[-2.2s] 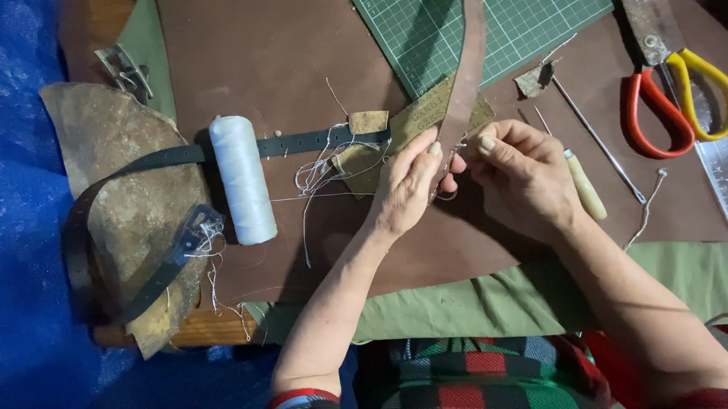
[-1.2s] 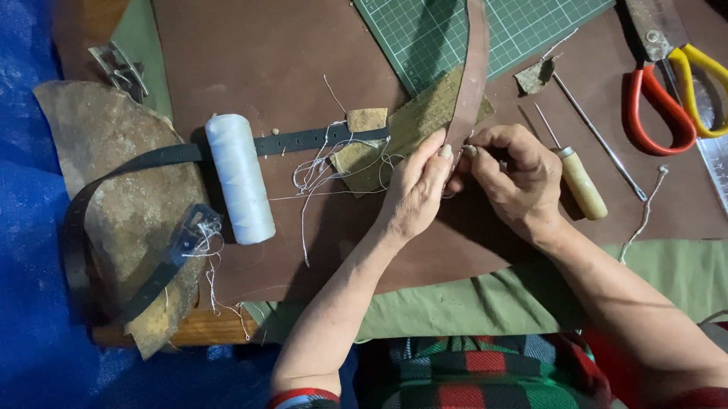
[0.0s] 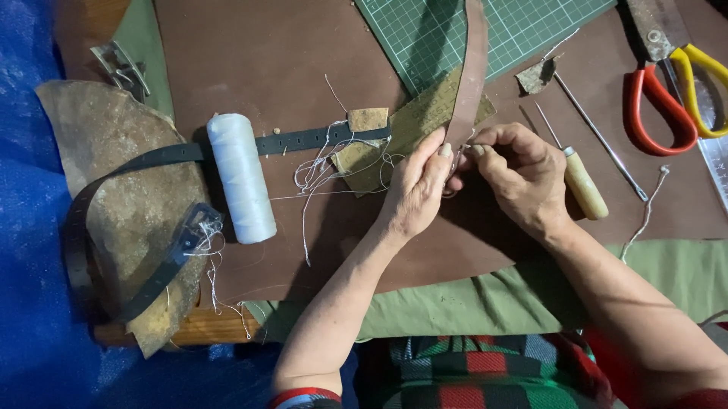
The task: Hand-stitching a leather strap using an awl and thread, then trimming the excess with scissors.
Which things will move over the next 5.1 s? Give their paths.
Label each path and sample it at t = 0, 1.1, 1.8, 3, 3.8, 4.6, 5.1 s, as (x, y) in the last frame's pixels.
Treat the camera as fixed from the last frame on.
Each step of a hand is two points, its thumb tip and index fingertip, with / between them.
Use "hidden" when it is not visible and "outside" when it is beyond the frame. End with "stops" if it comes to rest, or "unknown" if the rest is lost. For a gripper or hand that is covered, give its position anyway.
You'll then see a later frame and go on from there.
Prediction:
right hand: (467, 147)/(464, 143) (493, 141)/(487, 136) (469, 150)/(469, 138) (464, 154)/(466, 150) (469, 152)/(464, 151) (474, 157)/(471, 148) (492, 149)/(488, 145)

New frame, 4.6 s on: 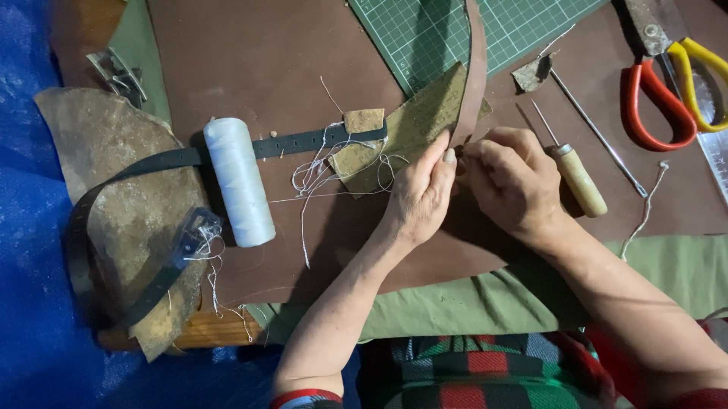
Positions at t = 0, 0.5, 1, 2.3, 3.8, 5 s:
brown leather strap: (471, 102) (472, 103) (473, 104) (469, 104) (487, 104) (473, 102)
needle with white thread: (463, 152) (467, 152) (462, 155) (467, 149) (481, 149) (483, 145)
right hand: (471, 157)/(468, 148) (489, 148)/(485, 145) (473, 156)/(469, 147) (477, 152)/(479, 142) (483, 141)/(483, 142) (503, 140)/(502, 139)

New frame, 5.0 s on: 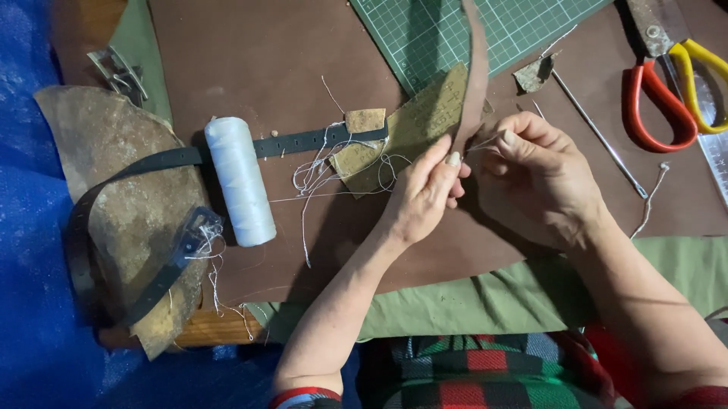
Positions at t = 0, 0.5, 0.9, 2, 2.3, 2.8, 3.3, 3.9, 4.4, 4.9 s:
brown leather strap: (473, 102) (466, 101) (479, 101) (420, 100) (428, 100) (463, 96) (483, 103) (490, 109) (477, 110) (479, 112)
needle with white thread: (482, 145) (474, 151) (500, 168) (495, 130) (494, 122) (511, 106) (519, 116) (499, 133) (515, 136) (436, 258)
left hand: (455, 162)/(452, 133) (454, 163)/(445, 124) (441, 170)/(452, 119) (401, 121)/(425, 149) (418, 129)/(426, 130) (438, 143)/(437, 131) (448, 154)/(446, 141) (457, 164)/(462, 180) (463, 160)/(460, 173) (451, 166)/(459, 157)
right hand: (503, 141)/(502, 140) (485, 164)/(487, 148) (516, 176)/(508, 175) unknown

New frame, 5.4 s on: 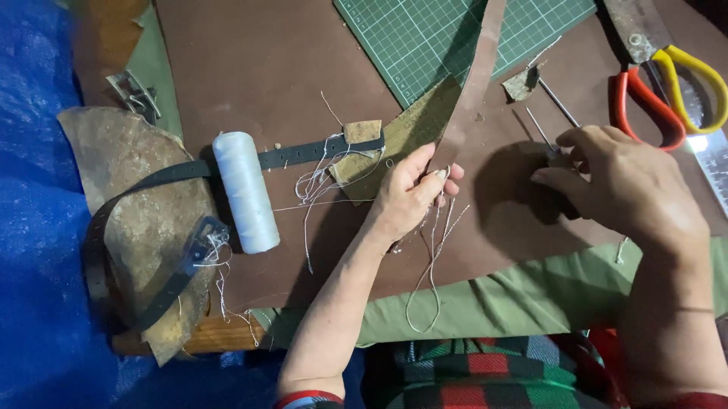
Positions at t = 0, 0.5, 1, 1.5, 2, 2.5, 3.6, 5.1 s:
brown leather strap: (464, 116) (455, 105) (439, 97) (455, 96) (457, 96) (458, 94) (512, 89) (499, 108)
wooden-handled awl: (554, 155) (540, 143) (499, 169) (504, 170) (503, 173) (500, 173) (617, 152) (613, 148)
left hand: (440, 173)/(451, 159) (434, 151)/(443, 154) (421, 145)/(444, 129) (421, 150)/(432, 108) (422, 151)/(433, 110) (420, 150)/(434, 133) (438, 208)/(419, 145) (430, 155)/(411, 108)
right hand: (544, 176)/(569, 151) (538, 162)/(551, 142) (499, 199)/(495, 164) (496, 197)/(497, 165) (494, 198)/(495, 165) (491, 197)/(490, 162) (460, 170)/(468, 103) (593, 116)/(601, 102)

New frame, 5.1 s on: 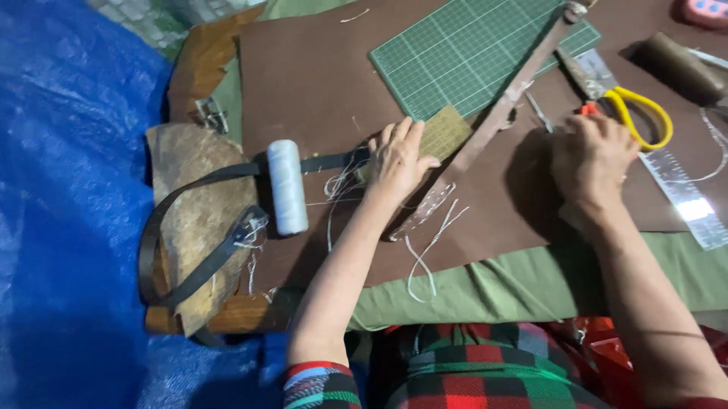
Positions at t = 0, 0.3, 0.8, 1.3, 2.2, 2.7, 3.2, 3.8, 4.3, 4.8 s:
brown leather strap: (490, 127) (490, 127) (490, 127) (490, 127) (440, 107) (410, 59) (443, 88) (417, 78) (437, 77) (448, 76)
wooden-handled awl: (543, 118) (560, 119) (563, 148) stops
scissors with red and yellow handles: (599, 98) (599, 98) (598, 99) (602, 102) (570, 101) (505, 120) (513, 126) (479, 145) (500, 138) (491, 137)
olive-brown sandpaper sheet: (441, 139) (430, 139) (423, 143) (413, 108) (361, 133) stops
left hand: (434, 163)/(420, 125) (415, 163)/(405, 130) (418, 162)/(394, 138) (439, 128)/(427, 126) (436, 121)/(442, 113) (412, 85)/(405, 61) (446, 115)/(423, 86) (428, 109)/(406, 88) (442, 109)/(422, 88) (450, 114)/(436, 92)
right hand: (560, 137)/(564, 125) (546, 156)/(548, 134) (618, 123)/(618, 114) (620, 133)/(608, 126) (560, 121)/(575, 75) (490, 148)/(495, 93) (476, 158)/(492, 107) (447, 175)/(459, 131) (459, 160)/(480, 119) (451, 162)/(472, 120)

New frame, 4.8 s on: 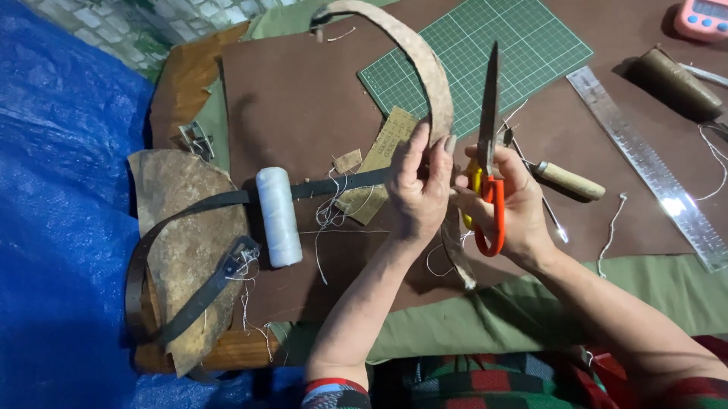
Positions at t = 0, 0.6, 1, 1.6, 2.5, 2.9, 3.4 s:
brown leather strap: (440, 108) (420, 121) (385, 122) (401, 123) (421, 127) (391, 144) (322, 111)
scissors with red and yellow handles: (487, 165) (494, 169) (448, 203) (450, 206) (487, 173) (452, 220) (451, 213)
left hand: (444, 145)/(429, 124) (417, 146)/(425, 144) (389, 147)/(396, 149) (403, 152)/(408, 157) (421, 153)/(427, 157) (363, 115)/(390, 101) (325, 119)/(308, 83)
right hand: (447, 195)/(467, 151) (459, 190)/(479, 148) (426, 228)/(442, 183) (426, 229)/(442, 182) (452, 206)/(470, 151) (437, 236)/(441, 193) (438, 235)/(440, 185)

